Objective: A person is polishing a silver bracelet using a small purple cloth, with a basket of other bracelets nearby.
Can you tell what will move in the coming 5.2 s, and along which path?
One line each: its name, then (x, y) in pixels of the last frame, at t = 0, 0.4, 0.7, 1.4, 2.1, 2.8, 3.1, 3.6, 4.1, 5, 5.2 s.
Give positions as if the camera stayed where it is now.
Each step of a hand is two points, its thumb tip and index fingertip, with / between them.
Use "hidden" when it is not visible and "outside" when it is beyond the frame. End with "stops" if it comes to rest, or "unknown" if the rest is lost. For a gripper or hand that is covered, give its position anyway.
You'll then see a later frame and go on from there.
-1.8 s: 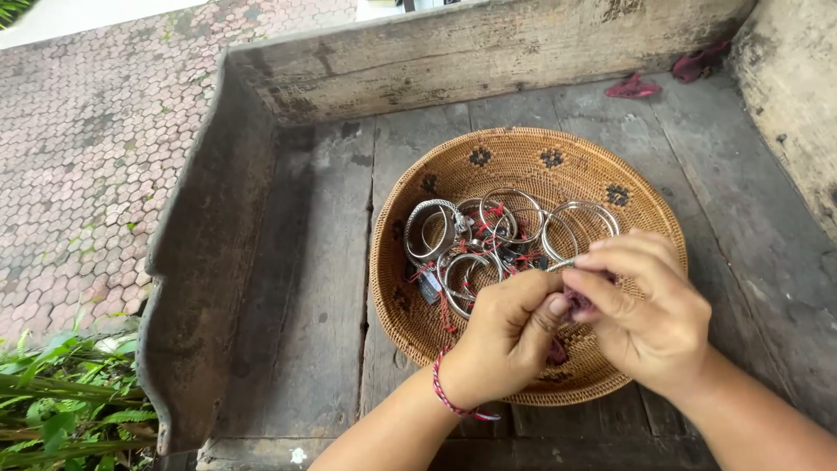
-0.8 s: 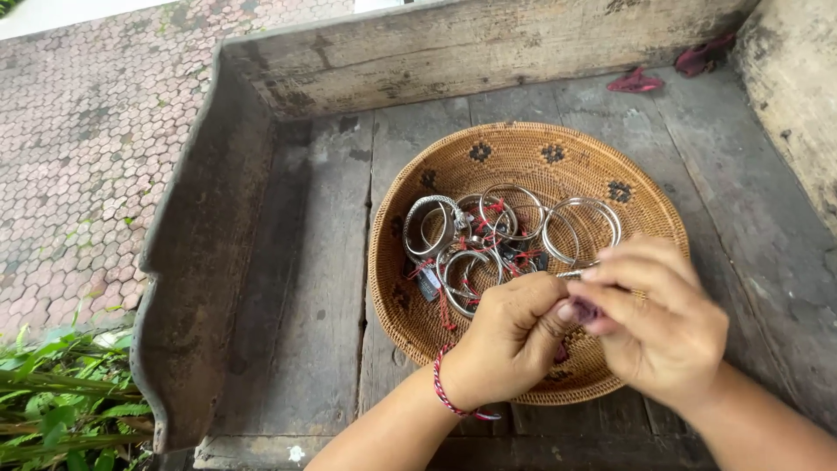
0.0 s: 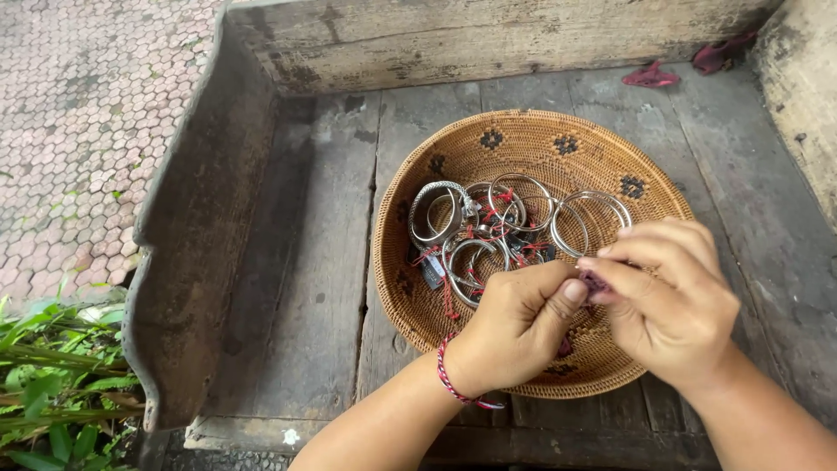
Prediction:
twisted silver cuff bracelet: (575, 277) (577, 281) (587, 278) (577, 273) (577, 278) (566, 275) (572, 279) (568, 286) (583, 280) (566, 261) (572, 271)
small purple polishing cloth: (592, 283) (596, 287) (653, 252) (589, 286) (653, 232) (619, 243) (594, 262) (620, 256) (618, 251) (591, 291) (590, 281)
left hand: (582, 288)/(563, 315) (581, 291)/(564, 315) (571, 280)/(573, 311) (577, 287)/(567, 316) (549, 264)/(558, 304) (536, 250)/(533, 289) (547, 258)/(549, 297) (536, 249)/(539, 291) (567, 298)/(584, 308) (549, 308)/(566, 296) (566, 297)/(567, 302)
right hand: (596, 283)/(586, 265) (596, 290)/(585, 270) (661, 260)/(638, 233) (596, 290)/(584, 265) (645, 245)/(620, 234) (632, 253)/(595, 234) (600, 265)/(608, 277) (633, 265)/(593, 241) (631, 250)/(599, 258) (592, 301)/(583, 266) (596, 281)/(604, 282)

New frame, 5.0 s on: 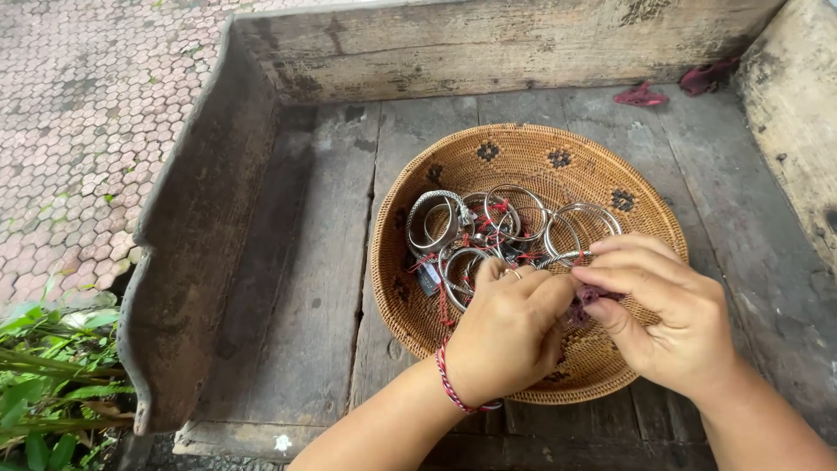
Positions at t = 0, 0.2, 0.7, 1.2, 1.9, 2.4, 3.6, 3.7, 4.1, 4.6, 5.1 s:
twisted silver cuff bracelet: (562, 270) (569, 279) (581, 302) (571, 291) (581, 288) (592, 298) (578, 306) (570, 299) (561, 302) (567, 291) (573, 295)
small purple polishing cloth: (587, 298) (586, 290) (604, 291) (575, 300) (599, 308) (601, 267) (589, 292) (598, 279) (572, 285) (592, 278) (582, 283)
left hand: (546, 315)/(563, 304) (563, 304)/(564, 310) (562, 311)/(567, 311) (570, 309)/(559, 317) (559, 312)/(562, 313) (563, 321)/(577, 314) (576, 308)/(554, 330) (594, 329)/(588, 297) (554, 309)/(549, 309) (553, 273)/(563, 300) (574, 299)/(556, 321)
right hand: (588, 308)/(579, 274) (591, 289)/(599, 290) (595, 300)/(598, 293) (583, 303)/(585, 281) (614, 298)/(600, 285) (616, 266)/(612, 263) (593, 286)/(584, 283) (601, 276)/(585, 276) (581, 294)/(574, 277) (600, 279)/(597, 283) (584, 293)/(582, 276)

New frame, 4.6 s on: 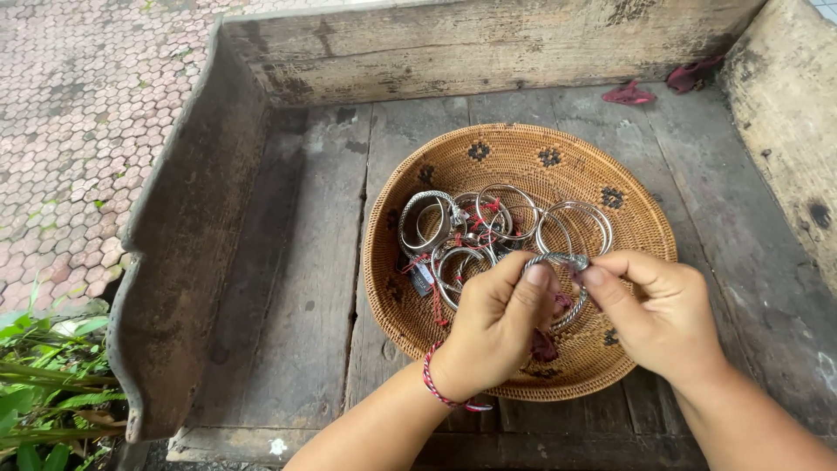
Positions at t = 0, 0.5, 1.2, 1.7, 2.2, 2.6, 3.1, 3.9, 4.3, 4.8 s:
twisted silver cuff bracelet: (556, 288) (561, 292) (560, 309) (549, 291) (553, 301) (559, 288) (570, 328) (553, 300) (560, 317) (552, 309)
small purple polishing cloth: (581, 275) (571, 280) (570, 289) (571, 280) (585, 285) (563, 276) (582, 313) (600, 272) (585, 304) (583, 282)
left hand: (541, 271)/(552, 297) (562, 296)/(546, 319) (554, 289)/(544, 321) (528, 267)/(536, 303) (537, 270)/(537, 311) (561, 294)/(545, 318) (571, 309)/(547, 339) (538, 274)/(545, 310) (556, 300)/(546, 329) (544, 280)/(530, 319)
right hand: (589, 276)/(585, 280) (572, 290)/(571, 273) (581, 299)/(567, 296) (574, 300)/(562, 278) (599, 283)/(569, 272) (570, 286)/(568, 276) (591, 328)/(568, 328) (610, 276)/(583, 282) (592, 300)/(574, 312) (573, 303)/(565, 294)

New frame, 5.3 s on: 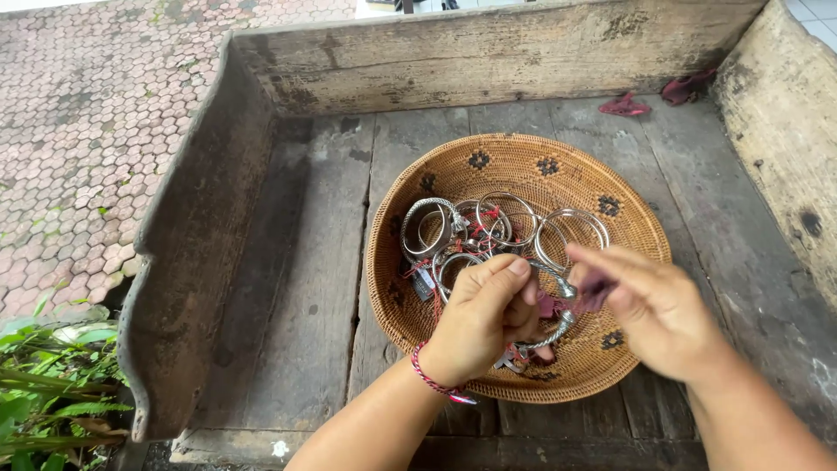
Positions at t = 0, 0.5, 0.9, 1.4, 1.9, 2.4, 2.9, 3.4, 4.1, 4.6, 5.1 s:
twisted silver cuff bracelet: (547, 305) (547, 306) (559, 295) (561, 305) (550, 286) (568, 349) (592, 285) (576, 297) (569, 283) (557, 280) (571, 279)
small purple polishing cloth: (592, 290) (611, 274) (574, 279) (572, 283) (604, 276) (591, 312) (618, 254) (568, 304) (614, 270) (584, 282) (636, 244)
left hand: (524, 265)/(527, 302) (540, 277)/(537, 311) (556, 291)/(541, 326) (556, 295)/(535, 327) (526, 260)/(520, 296) (567, 306)/(565, 330) (576, 315)/(555, 325) (571, 317)/(563, 330) (558, 298)/(545, 319) (564, 303)/(548, 313) (560, 295)/(544, 316)
right hand: (613, 299)/(573, 254) (621, 281)/(586, 258) (568, 290)/(575, 283) (573, 299)/(595, 315) (608, 283)/(580, 258) (607, 323)/(574, 321) (632, 256)/(609, 276) (579, 302)/(578, 287) (629, 265)/(621, 257) (581, 305)/(584, 267) (632, 259)/(644, 258)

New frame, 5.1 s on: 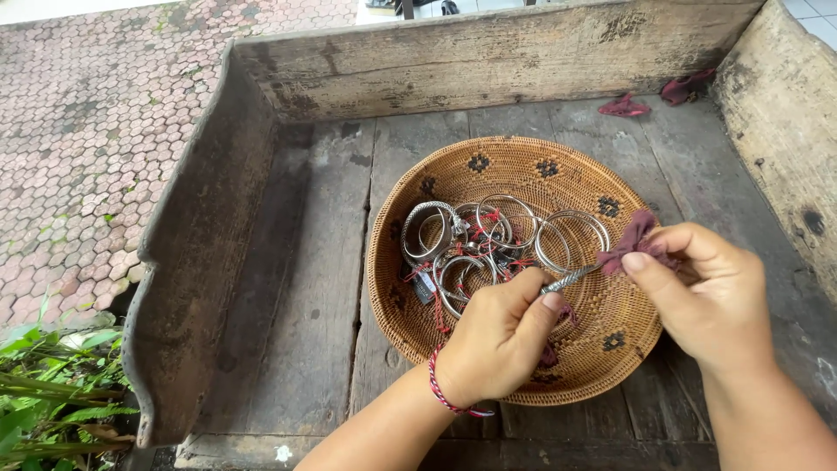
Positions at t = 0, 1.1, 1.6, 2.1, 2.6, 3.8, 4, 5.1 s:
twisted silver cuff bracelet: (568, 280) (565, 308) (566, 305) (561, 316) (562, 318) (562, 317) (572, 308) (571, 307)
small purple polishing cloth: (633, 243) (565, 293) (570, 290) (570, 310) (570, 307) (579, 311) (591, 277) (619, 290)
left hand: (557, 296)/(542, 317) (561, 324)/(538, 336) (555, 321)/(533, 338) (558, 327)/(541, 335) (560, 330)/(543, 334) (554, 324)/(535, 337) (553, 324)/(530, 336) (544, 308)/(516, 336)
right hand: (629, 259)/(642, 258) (577, 303)/(571, 286) (585, 299)/(576, 282) (582, 311)/(570, 293) (582, 306)/(572, 291) (574, 319)/(569, 303) (600, 274)/(592, 274) (640, 304)/(628, 279)

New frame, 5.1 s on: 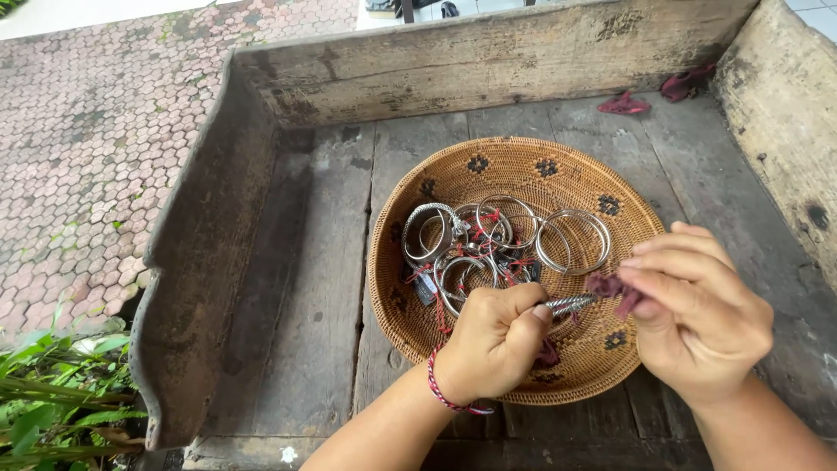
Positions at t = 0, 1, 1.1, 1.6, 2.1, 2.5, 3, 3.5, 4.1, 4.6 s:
twisted silver cuff bracelet: (568, 306) (561, 311) (557, 310) (558, 311) (551, 310) (558, 299) (556, 298) (566, 303) (584, 309) (570, 303)
small purple polishing cloth: (615, 289) (569, 299) (568, 302) (566, 299) (559, 300) (605, 263) (583, 291) (576, 307) (602, 262) (583, 298)
left hand: (541, 308)/(513, 335) (554, 317)/(529, 339) (554, 316)/(527, 339) (553, 317)/(528, 338) (548, 313)/(528, 337) (542, 308)/(526, 338) (536, 309)/(510, 336) (564, 315)/(547, 335) (566, 323)/(554, 339) (568, 321)/(547, 340)
right hand: (635, 302)/(623, 277) (576, 308)/(568, 289) (579, 302)/(570, 292) (574, 306)/(566, 287) (572, 307)/(560, 295) (618, 264)/(602, 249) (590, 289)/(569, 283) (578, 312)/(573, 292) (609, 250)/(589, 260) (592, 291)/(569, 291)

